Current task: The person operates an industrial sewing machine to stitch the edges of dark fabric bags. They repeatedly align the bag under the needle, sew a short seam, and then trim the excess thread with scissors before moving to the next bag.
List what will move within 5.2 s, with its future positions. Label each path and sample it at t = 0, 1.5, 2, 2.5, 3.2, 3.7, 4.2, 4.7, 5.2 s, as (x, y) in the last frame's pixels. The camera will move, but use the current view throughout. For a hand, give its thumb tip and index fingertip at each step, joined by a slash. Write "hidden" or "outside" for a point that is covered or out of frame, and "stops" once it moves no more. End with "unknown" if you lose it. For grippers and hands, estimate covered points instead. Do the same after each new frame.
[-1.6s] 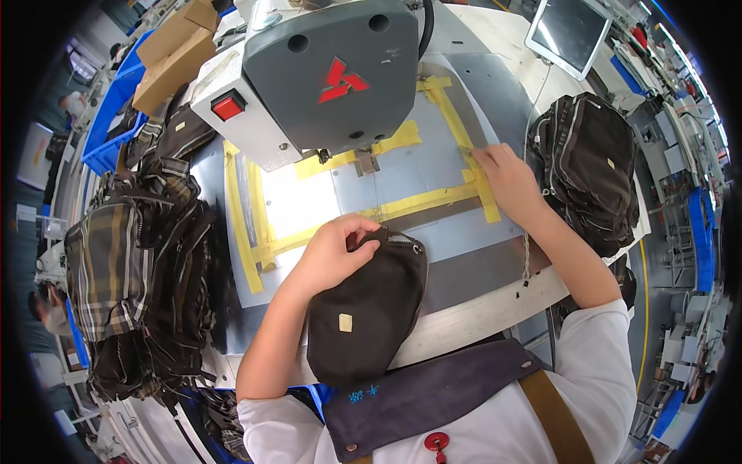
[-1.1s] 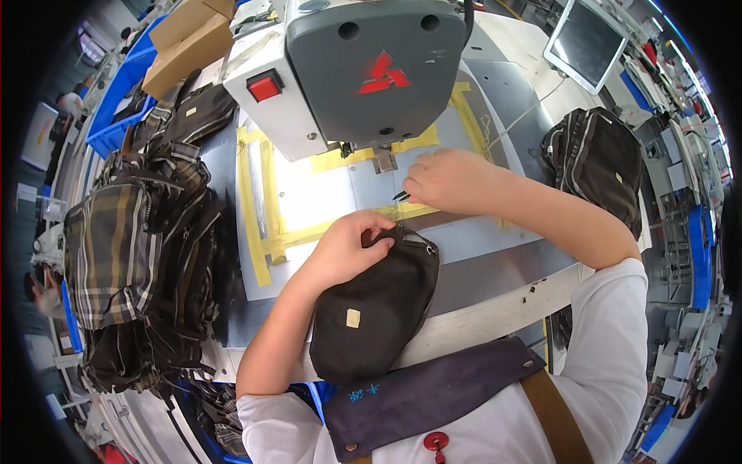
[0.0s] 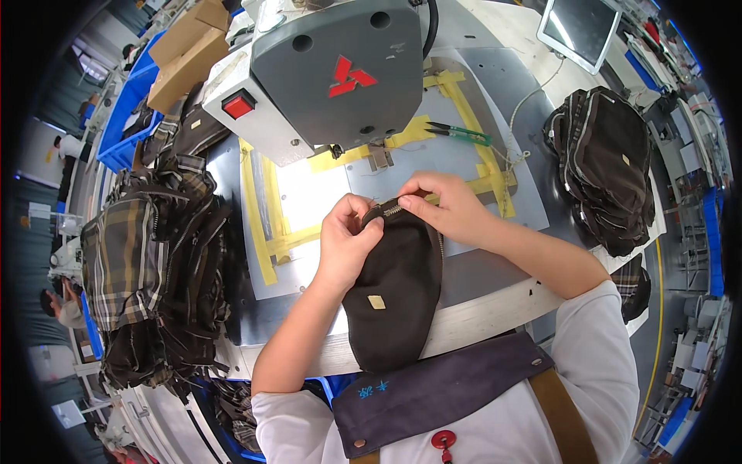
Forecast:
black zippered fabric bag: (394, 288) (419, 264) (427, 261) (428, 262) (428, 268) (423, 265) (428, 263) (428, 260) (432, 266)
left hand: (380, 220)/(366, 220) (385, 189)/(380, 182) (392, 205)/(382, 197) (388, 200)/(384, 198) (386, 202)/(383, 197) (376, 197)/(374, 193) (383, 198)/(381, 195) (387, 205)/(385, 201) (393, 219)/(396, 211)
right hand: (403, 204)/(399, 198) (409, 181)/(406, 167) (403, 190)/(400, 182) (399, 186)/(396, 185) (399, 196)/(393, 189) (405, 204)/(400, 193) (411, 197)/(411, 191) (406, 200)/(406, 193) (397, 195)/(400, 192)

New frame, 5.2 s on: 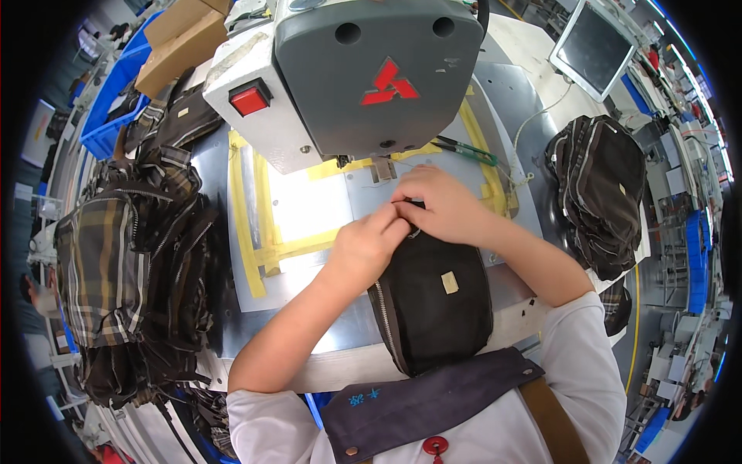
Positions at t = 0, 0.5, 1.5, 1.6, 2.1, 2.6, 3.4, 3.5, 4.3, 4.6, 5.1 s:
black zippered fabric bag: (430, 285) (421, 286) (423, 287) (423, 287) (421, 287) (422, 285) (418, 289) (418, 289) (421, 276) (421, 262) (420, 250)
left hand: (391, 234)/(396, 226) (383, 224)/(380, 215) (392, 220)/(385, 212) (391, 220)/(385, 212) (390, 220)/(384, 213) (381, 228)/(391, 215) (393, 229)/(381, 226) (392, 228)/(382, 224) (374, 200)/(368, 201) (374, 184)/(368, 184) (369, 171)/(361, 169)
right hand: (399, 210)/(401, 207) (406, 218)/(410, 212) (403, 211)/(407, 204) (404, 210)/(407, 204) (406, 216)/(408, 210) (417, 230)/(410, 228) (396, 212)/(403, 208) (395, 213)/(403, 209) (396, 195)/(405, 192) (399, 181)/(405, 179) (394, 169)/(402, 166)

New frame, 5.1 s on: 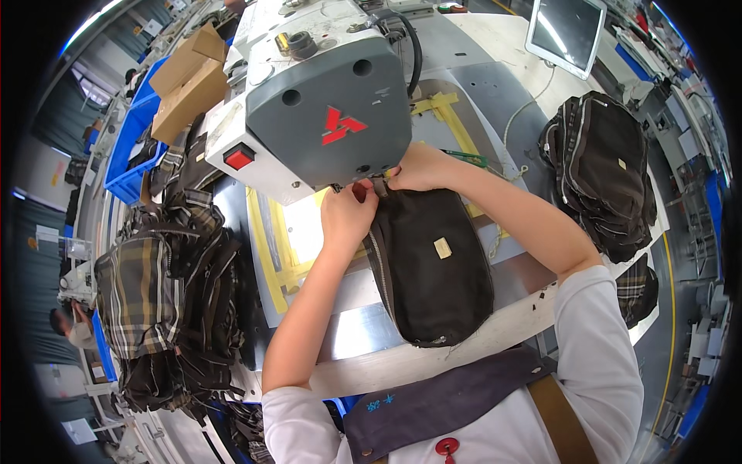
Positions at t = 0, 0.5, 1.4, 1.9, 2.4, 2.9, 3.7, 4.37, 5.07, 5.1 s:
left hand: (371, 191)/(364, 190) (366, 199)/(368, 190) (363, 204)/(374, 192) (363, 216)/(379, 196) (377, 213)/(387, 192) (378, 213)/(388, 191) (370, 220)/(378, 198) stops
right hand: (394, 185)/(402, 182) (390, 184)/(401, 181) (393, 186)/(400, 183) (393, 187)/(396, 183) (388, 179)/(397, 172) (398, 183)/(400, 179) (407, 204)/(402, 194) stops

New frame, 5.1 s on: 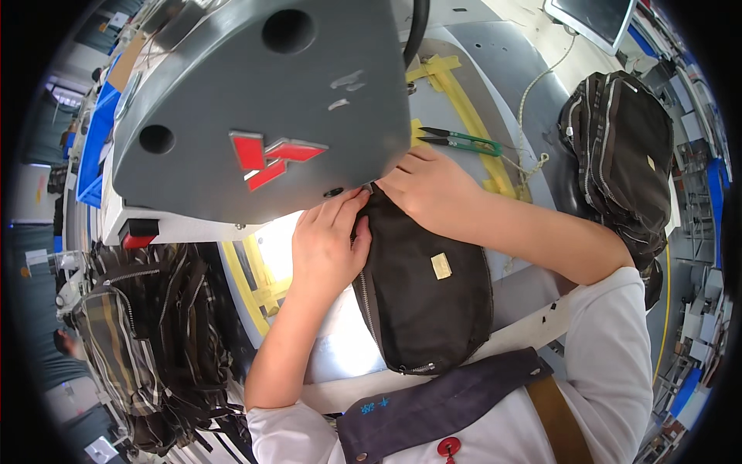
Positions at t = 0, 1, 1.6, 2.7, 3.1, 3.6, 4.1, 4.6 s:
black zippered fabric bag: (423, 276) (425, 275) (421, 266) (423, 276) (423, 276) (420, 265) (419, 266) (432, 342)
left hand: (357, 222)/(363, 196) (360, 220)/(364, 195) (355, 210)/(357, 186) (359, 222)/(374, 198) (360, 220)/(373, 199) (357, 210)/(369, 190) (358, 212)/(371, 191) (394, 289)/(391, 271)
right hand: (401, 198)/(397, 187) (402, 193)/(397, 184) (398, 182)/(386, 167) (401, 195)/(385, 177) (401, 194)/(387, 176) (399, 182)/(384, 165) (402, 182)/(384, 165) (432, 291)/(417, 290)

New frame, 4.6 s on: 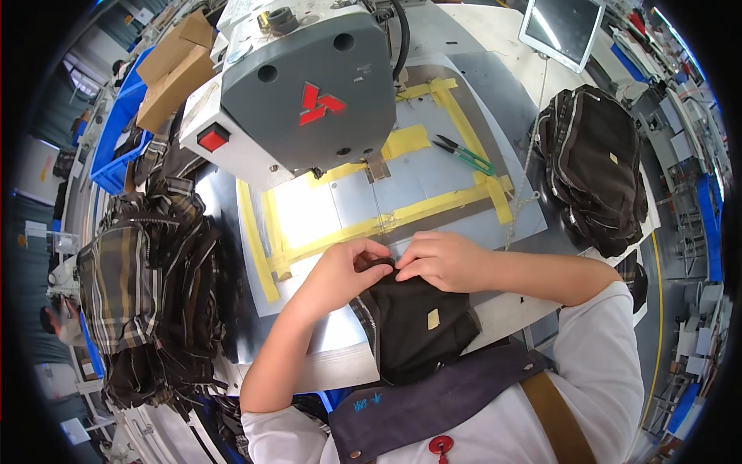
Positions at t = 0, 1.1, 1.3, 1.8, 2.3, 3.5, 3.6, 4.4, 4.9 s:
black zippered fabric bag: (416, 319) (404, 313) (404, 314) (411, 314) (396, 312) (426, 298) (428, 298) (433, 292) (434, 313)
green thread snips: (465, 155) (388, 208) (389, 212) (432, 194) stops
left hand: (383, 268)/(381, 253) (374, 268)/(385, 254) (376, 271)/(386, 256) (384, 262)/(379, 236) (375, 261)/(368, 254) (389, 279)/(391, 284) (391, 285)/(390, 290) (409, 282)/(413, 296) (409, 285)/(413, 294)
right hand: (416, 270)/(403, 268) (398, 215)/(402, 201) (399, 219)/(407, 208) (391, 255)/(400, 245) (391, 238)/(393, 245) (460, 250)/(439, 243) (467, 250)/(444, 242) (453, 262)/(436, 227) (449, 289)/(444, 284)

